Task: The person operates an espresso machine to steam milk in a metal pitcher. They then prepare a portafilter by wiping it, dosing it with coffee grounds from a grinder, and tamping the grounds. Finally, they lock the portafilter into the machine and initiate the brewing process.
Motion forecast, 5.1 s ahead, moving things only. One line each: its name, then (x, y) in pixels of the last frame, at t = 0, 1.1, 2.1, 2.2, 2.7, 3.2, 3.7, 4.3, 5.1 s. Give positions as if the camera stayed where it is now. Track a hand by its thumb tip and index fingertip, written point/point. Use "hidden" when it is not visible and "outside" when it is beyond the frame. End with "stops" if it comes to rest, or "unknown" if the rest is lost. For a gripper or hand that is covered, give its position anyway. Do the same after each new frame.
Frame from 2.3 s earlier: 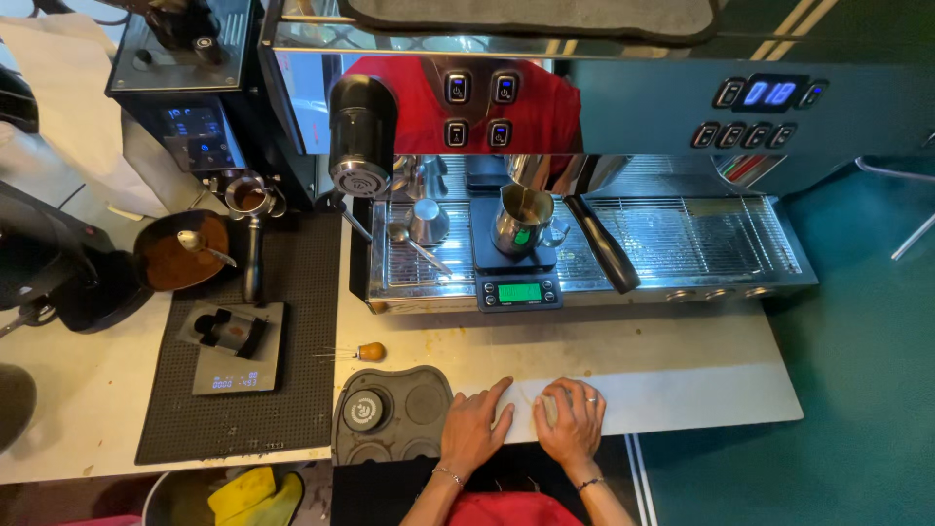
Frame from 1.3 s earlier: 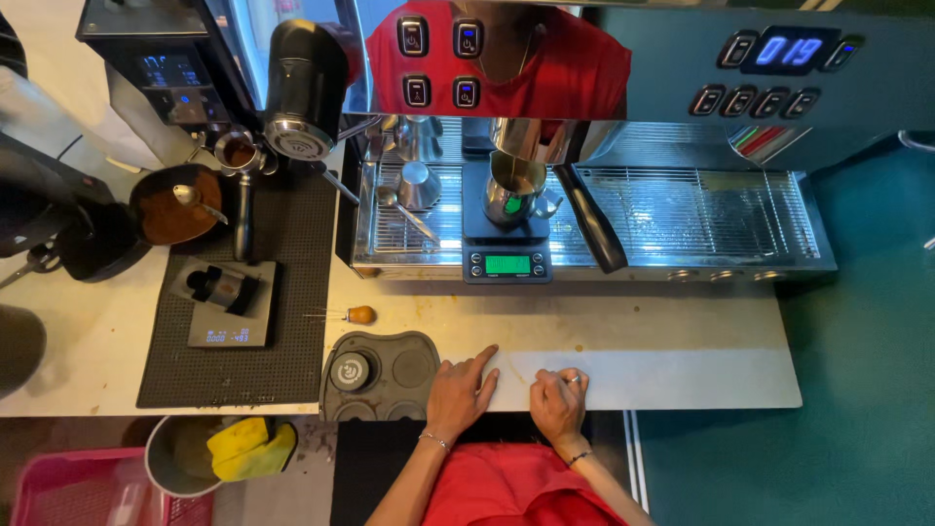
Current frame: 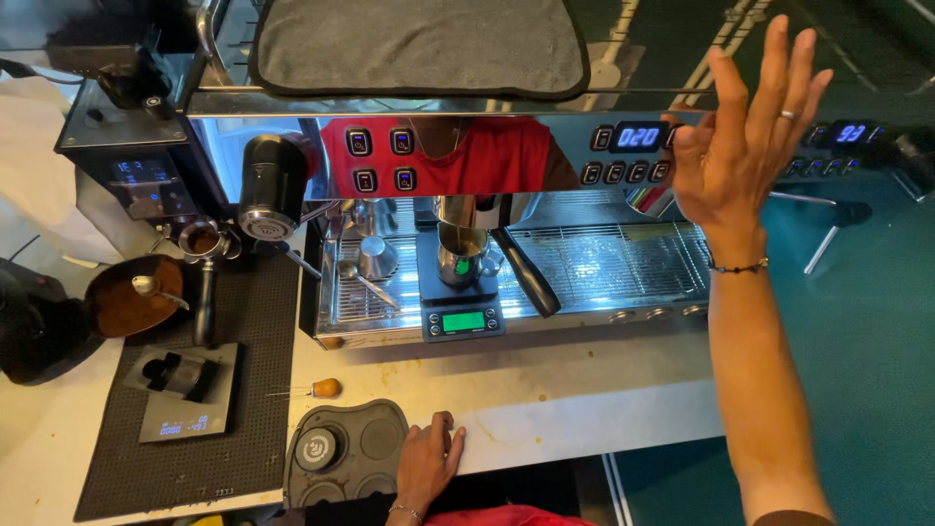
right hand: (689, 149)/(710, 60) (686, 148)/(713, 84) (687, 153)/(692, 132) (686, 153)/(690, 131) (687, 155)/(704, 104) (692, 163)/(673, 141) (692, 163)/(678, 141) (691, 159)/(681, 147) (686, 157)/(687, 137)

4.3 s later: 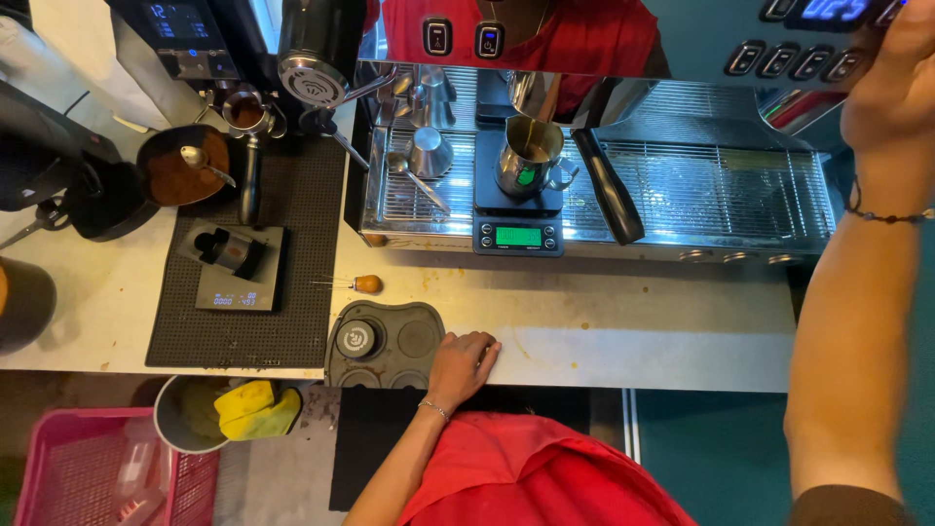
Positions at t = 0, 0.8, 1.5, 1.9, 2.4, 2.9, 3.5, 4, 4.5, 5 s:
black scale with green display: (517, 209) (517, 209) (517, 209) (517, 209) (517, 209) (517, 209) (517, 209) (517, 209) (518, 209) (583, 214)
metal pitcher with green sticker: (529, 156) (529, 156) (529, 156) (529, 156) (529, 156) (529, 156) (529, 156) (529, 156) (529, 156) (604, 162)
left hand: (498, 354)/(492, 357) (498, 354)/(493, 357) (499, 353)/(493, 356) (500, 351)/(493, 352) (501, 351)/(492, 355) (499, 351)/(492, 355) (496, 341)/(494, 340) (473, 261)/(456, 228) (476, 257)/(474, 230) (548, 266)/(542, 234)
right hand: (890, 47)/(865, 33) (892, 39)/(893, 13) (898, 32)/outside (924, 18)/outside (914, 15)/outside outside (582, 290)/(608, 258) (552, 239)/(566, 206) (552, 242)/(564, 209) (619, 246)/(625, 224)

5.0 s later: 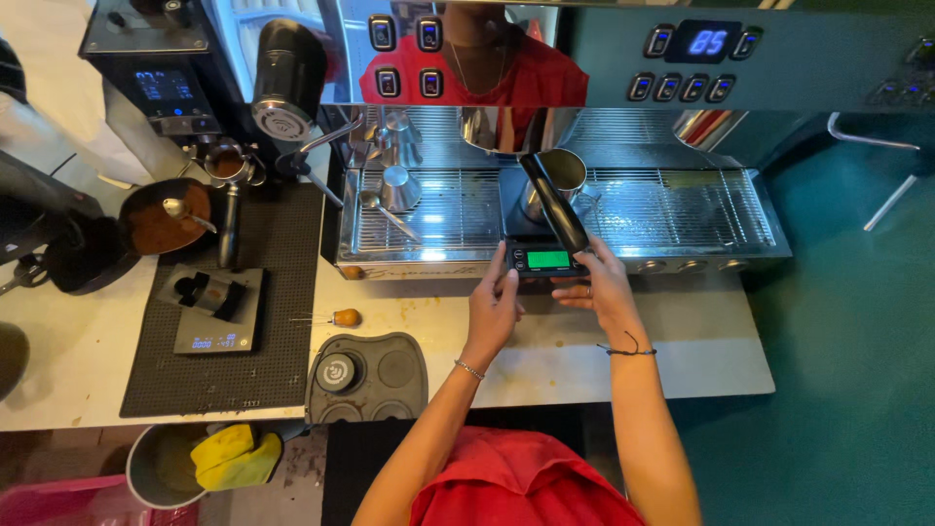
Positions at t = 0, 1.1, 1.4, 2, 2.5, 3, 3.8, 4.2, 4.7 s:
black scale with green display: (544, 235) (579, 234) stops
metal pitcher with green sticker: (555, 186) (591, 194) stops
spouted portafilter with black handle: (548, 194) (548, 194) (548, 194) (493, 186) (457, 170) (326, 307) (156, 456) (196, 467) (154, 499)
yellow and grey cloth: (234, 457) (234, 457) (234, 457) (234, 457) (234, 457) (234, 457) outside outside outside
left hand: (514, 282)/(506, 254) (557, 376)/(565, 339) (489, 385)/(492, 374) (446, 393)/(456, 389) (384, 395)/(398, 390) (237, 433)/(229, 436) outside outside outside
right hand: (578, 260)/(582, 241) (578, 369)/(514, 372) (625, 252)/(549, 256) (480, 184)/(484, 196) (436, 171)/(432, 183) (302, 350)/(308, 352) (181, 490)/(183, 486) (223, 483)/(230, 469) (185, 518)/(187, 517)

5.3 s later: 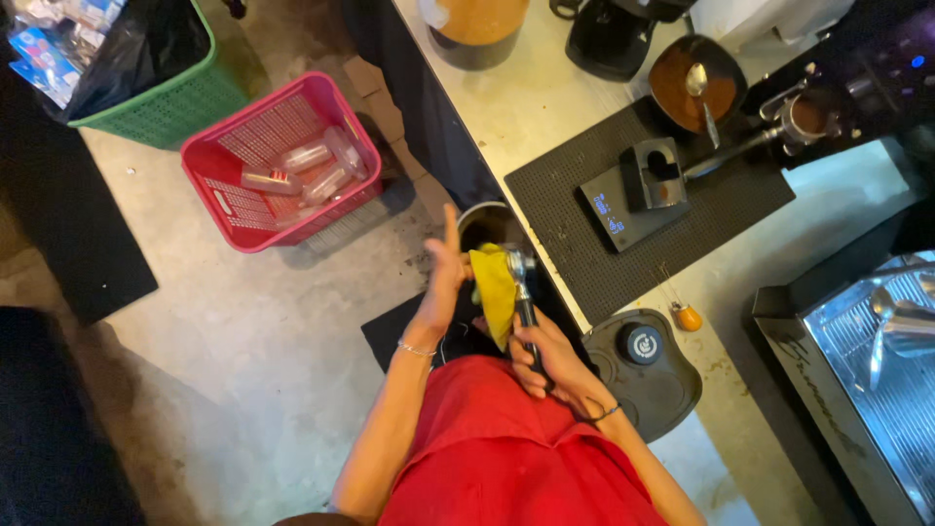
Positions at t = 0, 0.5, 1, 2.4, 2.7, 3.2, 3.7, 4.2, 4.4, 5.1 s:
spouted portafilter with black handle: (523, 297) (525, 308) (528, 331) (694, 377) (716, 398) stops
black-handled portafilter with ground coffee: (763, 137) (763, 137) (763, 137) (763, 137) (763, 137) (763, 137) (763, 137) (775, 143) (782, 148) (689, 192)
yellow and grey cloth: (494, 289) (468, 262) (497, 302) (479, 272) (474, 270) (468, 265) stops
metal dosing ring: (806, 115) (806, 115) (806, 115) (806, 115) (806, 115) (806, 115) (806, 115) (806, 115) (813, 120) (693, 154)
left hand: (433, 249)/(451, 219) (422, 238)/(451, 231) (499, 280)/(528, 287) (523, 277)/(525, 263) (540, 282)/(536, 253) (765, 497)/(814, 480) (612, 233)/(624, 217) (598, 222)/(601, 211) (593, 221)/(596, 207) (597, 222)/(596, 205)
right hand: (514, 338)/(516, 336) (528, 343)/(520, 337) (536, 360)/(523, 355) (676, 405)/(681, 400) (703, 426)/(721, 422) (744, 373)/(697, 323) (746, 290)/(711, 252) (749, 149)/(732, 164) (753, 167)/(735, 183) (691, 208)/(676, 231)

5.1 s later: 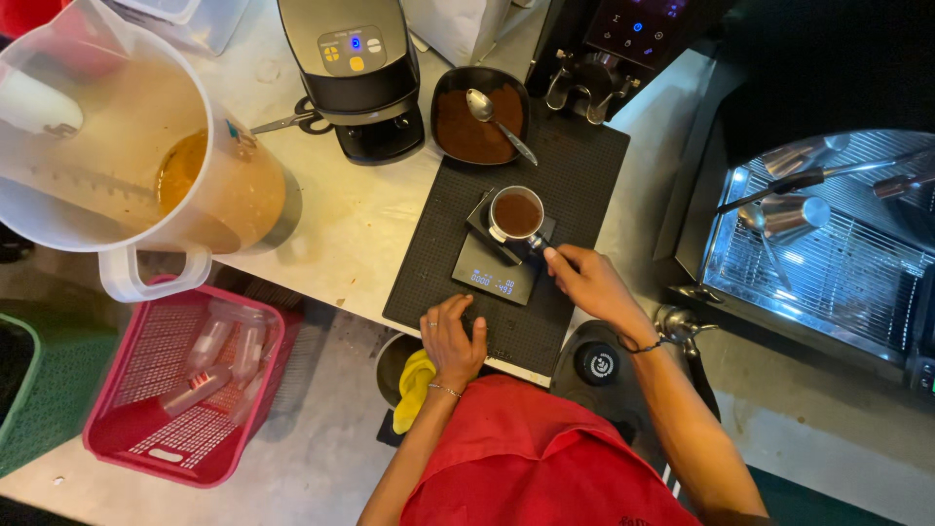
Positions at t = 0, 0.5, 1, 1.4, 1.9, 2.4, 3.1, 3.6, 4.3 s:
metal spoon: (497, 123) (497, 123) (497, 123) (497, 123) (506, 124) (589, 139) (566, 187) (579, 124) (502, 137)
right hand: (550, 259)/(552, 285) (567, 249)/(557, 256) (583, 244)/(567, 252) (566, 194)/(571, 189) (528, 151)/(531, 150) (639, 138)/(630, 131) (609, 184)/(602, 175) (630, 124)/(621, 116) (568, 169)/(580, 159)

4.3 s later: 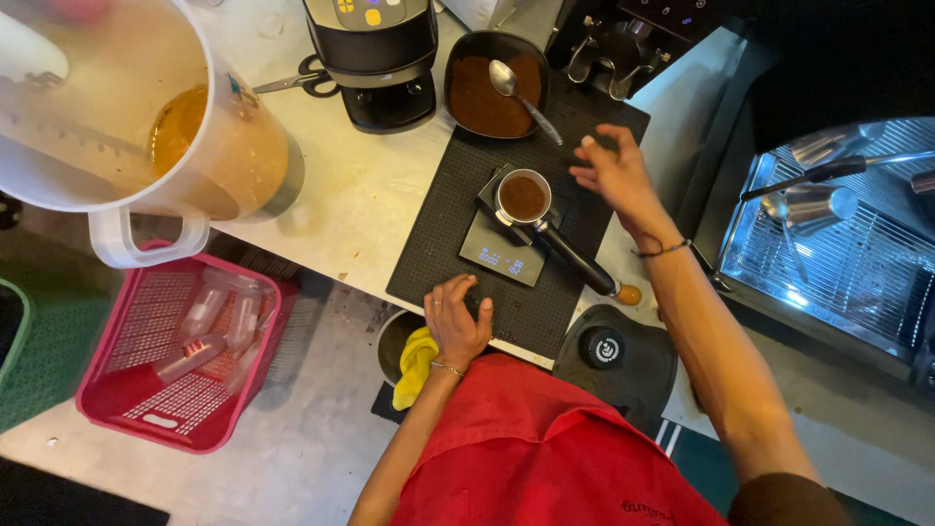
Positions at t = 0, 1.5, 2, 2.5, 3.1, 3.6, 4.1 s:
black-handled portafilter with ground coffee: (548, 231) (589, 428) (574, 425) (562, 419) stops
metal dosing ring: (523, 196) (602, 405) (593, 399) (606, 421) (605, 425) (656, 411) hidden
left hand: (489, 309)/(475, 288) (538, 447)/(541, 446) (583, 503)/(570, 458) (570, 453)/(563, 468) (570, 458)/(560, 473) stops
right hand: (589, 147)/(601, 137) (591, 452)/(574, 460) (575, 439)/(563, 448) (577, 443)/(612, 405) (582, 449)/(610, 408) (619, 421)/(667, 394) (594, 385)/(607, 343)

